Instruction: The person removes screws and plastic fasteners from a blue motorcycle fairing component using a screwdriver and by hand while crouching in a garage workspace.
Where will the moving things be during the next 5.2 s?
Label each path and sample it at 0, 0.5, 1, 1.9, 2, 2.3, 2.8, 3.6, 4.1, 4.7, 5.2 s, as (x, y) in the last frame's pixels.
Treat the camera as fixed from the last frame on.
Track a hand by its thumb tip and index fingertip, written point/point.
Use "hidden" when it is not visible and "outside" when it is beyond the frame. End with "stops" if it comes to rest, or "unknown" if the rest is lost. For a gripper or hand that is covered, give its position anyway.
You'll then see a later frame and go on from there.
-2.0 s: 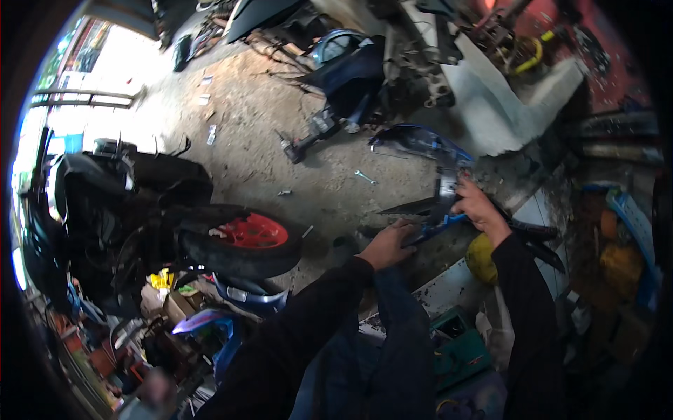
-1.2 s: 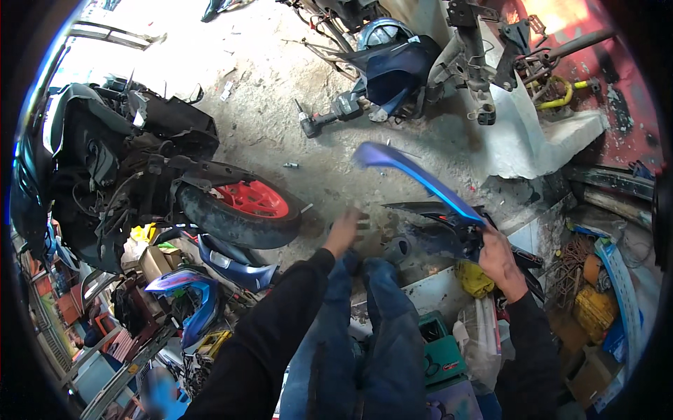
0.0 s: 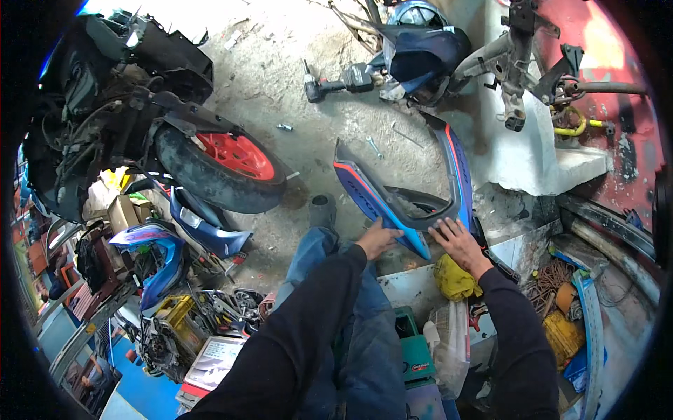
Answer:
blue and black U-shaped motorcycle fairing: (417, 220) (441, 238) (446, 222) (416, 206) (416, 206) (416, 206) (427, 213) (446, 224) (446, 229) (395, 232) (377, 228)
screwdriver with green and black handle: hidden hidden hidden (262, 170) (262, 170) (262, 170) (266, 166) (371, 165) (397, 190) (384, 169) (374, 172)
left hand: (402, 232)/(391, 221) (372, 210)/(362, 200) (250, 192)/(224, 210) (271, 223)/(265, 214) (267, 229)/(261, 221) (253, 225)/(248, 216) (258, 205)/(253, 198) (362, 196)/(360, 180) (375, 180)/(350, 174) (383, 147)/(356, 119) (382, 145)/(361, 110)
right hand: (446, 243)/(432, 227) (457, 237)/(452, 222) (377, 210)/(364, 195) (257, 169)/(245, 161) (258, 173)/(246, 166) (271, 187)/(263, 176) (276, 174)/(271, 168) (373, 180)/(382, 168) (395, 208)/(402, 195) (380, 184)/(384, 170) (367, 181)/(375, 169)

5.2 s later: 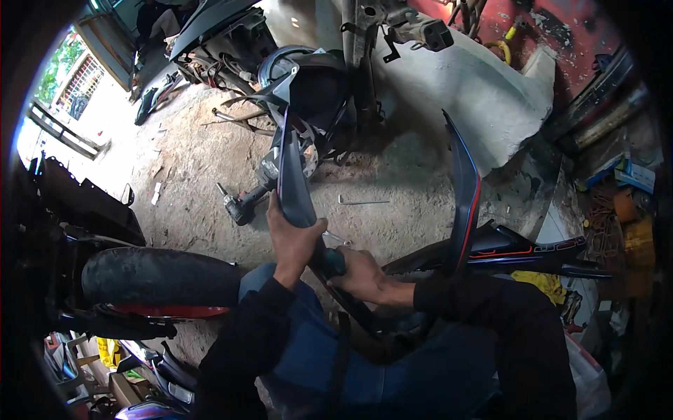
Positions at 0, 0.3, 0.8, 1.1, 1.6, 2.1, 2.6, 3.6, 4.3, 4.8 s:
blue and black U-shaped motorcycle fairing: (387, 331) (385, 291) (376, 244) (373, 250) (370, 248) (368, 246) (364, 244) (365, 244) (362, 246) (368, 255)
screwdriver with green and black handle: (333, 262) (332, 246) (309, 176) (315, 189) (362, 193) (325, 166) (314, 136) (312, 119) (319, 114) (351, 118)
left hand: (321, 220)/(273, 193) (319, 207)/(264, 175) (307, 152)/(294, 143) (300, 175)/(293, 159) (285, 180)/(278, 163) (282, 177)/(282, 162) (281, 176)/(278, 160) (293, 173)/(285, 158) (300, 173)/(279, 150) (305, 116)/(277, 89)
right hand: (331, 280)/(335, 259) (329, 266)/(329, 243) (311, 184)/(308, 174) (311, 198)/(313, 183) (356, 191)/(365, 184) (335, 173)/(327, 165) (328, 144)/(316, 130) (326, 125)/(314, 114) (332, 110)/(327, 117) (357, 117)/(362, 129)

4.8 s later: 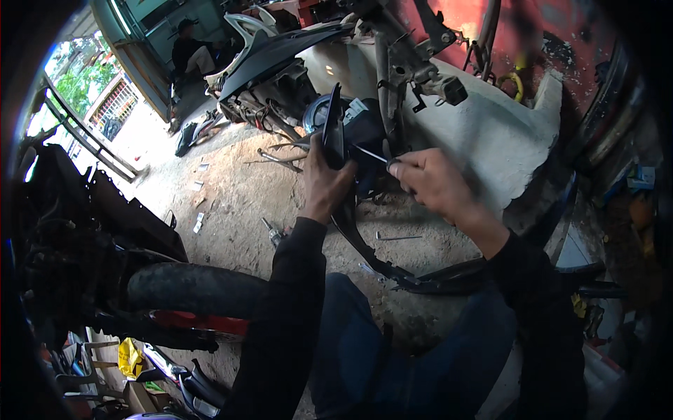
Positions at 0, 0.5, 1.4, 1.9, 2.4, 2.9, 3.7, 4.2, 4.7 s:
blue and black U-shaped motorcycle fairing: (404, 280) (407, 292) (411, 298) (409, 299) (416, 300) (413, 301) (416, 300) (412, 300) (409, 301)
screwdriver with green and black handle: (392, 165) (421, 185) (418, 188) (421, 184) (432, 188) (432, 189) (433, 188) (419, 182) (410, 180)
left hand: (351, 162)/(325, 137) (375, 175)/(345, 140) (381, 183)/(359, 151) (391, 182)/(373, 149) (395, 183)/(379, 147) (395, 186)/(381, 151) (398, 186)/(379, 147) (389, 190)/(365, 149) (388, 191)/(365, 155)
right hand: (397, 164)/(400, 174) (417, 173)/(412, 179) (425, 206)/(425, 192) (431, 206)/(417, 179) (434, 209)/(424, 191) (443, 207)/(436, 191) (436, 199)/(438, 200) (419, 185)/(422, 192) (406, 181)/(414, 189)

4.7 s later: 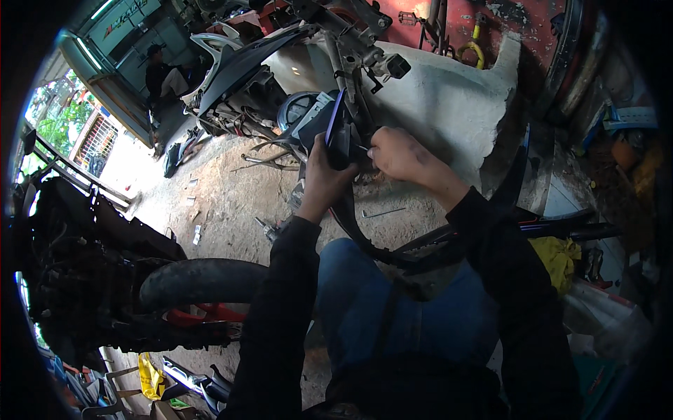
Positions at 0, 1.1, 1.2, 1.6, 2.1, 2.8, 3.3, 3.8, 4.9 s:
screwdriver with green and black handle: (371, 150) hidden hidden hidden hidden (378, 214) hidden hidden hidden
left hand: (354, 164)/(329, 137) (359, 169)/(336, 140) (359, 169)/(337, 140) (359, 168)/(339, 139) (328, 151)/(329, 149) (331, 174)/(326, 152) stops
right hand: (368, 152)/(377, 158) (360, 150)/(366, 142) (361, 150)/(367, 142) (362, 156)/(371, 149) (359, 156)/(362, 147) (347, 171)/(342, 168) (339, 166)/(342, 161) (338, 161)/(344, 163) (335, 155)/(344, 168)

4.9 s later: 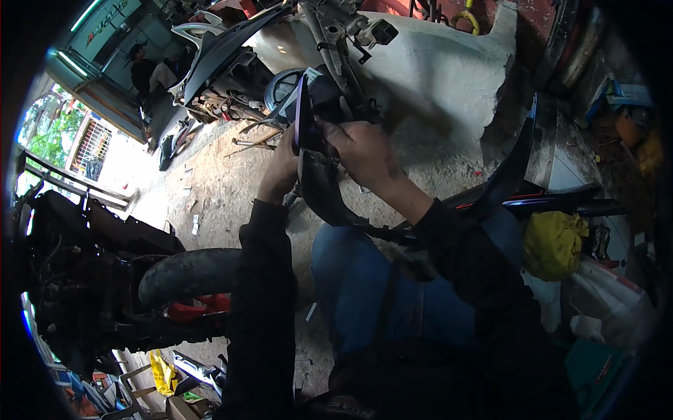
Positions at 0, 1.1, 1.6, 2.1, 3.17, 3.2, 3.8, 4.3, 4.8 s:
blue and black U-shaped motorcycle fairing: (387, 234) (391, 234) (393, 235) (398, 232) (383, 232) (384, 232) (396, 234) stops
screwdriver with green and black handle: hidden hidden hidden (381, 186) hidden hidden (359, 192) (359, 177) (393, 200)
left hand: (320, 153)/(316, 124) (328, 152)/(323, 121) (329, 150)/(327, 124) (253, 116)/(273, 113) (263, 197)/(273, 172) (277, 204)/(289, 181) (366, 214)/(348, 189) (364, 203)/(352, 192) (363, 210)/(346, 188)
right hand: (320, 130)/(331, 143) (323, 129)/(336, 143) (329, 133)/(340, 133) (360, 131)/(346, 128) (343, 223)/(340, 208) (345, 221)/(339, 208) (358, 161)/(347, 156) (355, 178)/(348, 179) (404, 206)/(401, 203)

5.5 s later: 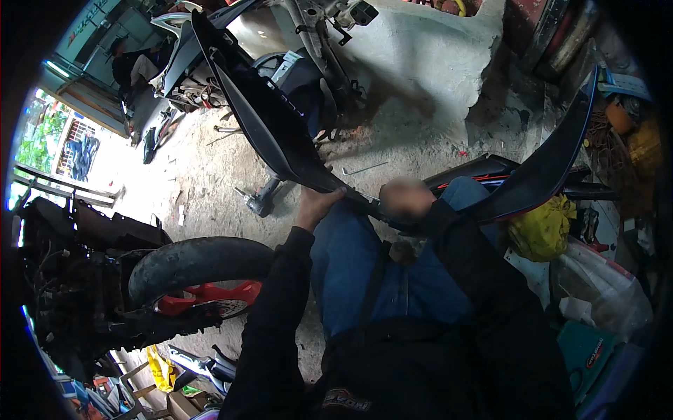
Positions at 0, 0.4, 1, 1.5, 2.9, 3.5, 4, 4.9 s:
blue and black U-shaped motorcycle fairing: (381, 213) (381, 214) (375, 212) (369, 211) (359, 208) (352, 213) (359, 212) (360, 210)
screwdriver with green and black handle: (376, 201) (376, 201) (372, 201) (371, 202) (366, 195) (361, 202) (368, 204) (371, 203)
left hand: (344, 191)/(327, 171) (344, 189)/(329, 172) (342, 193)/(324, 172) (342, 190)/(323, 171) (333, 185)/(330, 187) (328, 194)/(325, 187) (335, 191)/(333, 185) (341, 191)/(336, 182)
right hand: (391, 202)/(385, 198) (388, 203)/(387, 197) (381, 207)/(382, 202) (370, 206)/(378, 205) (378, 201)/(376, 192) (376, 211)/(368, 199) (376, 211)/(373, 209) (383, 217)/(384, 209)

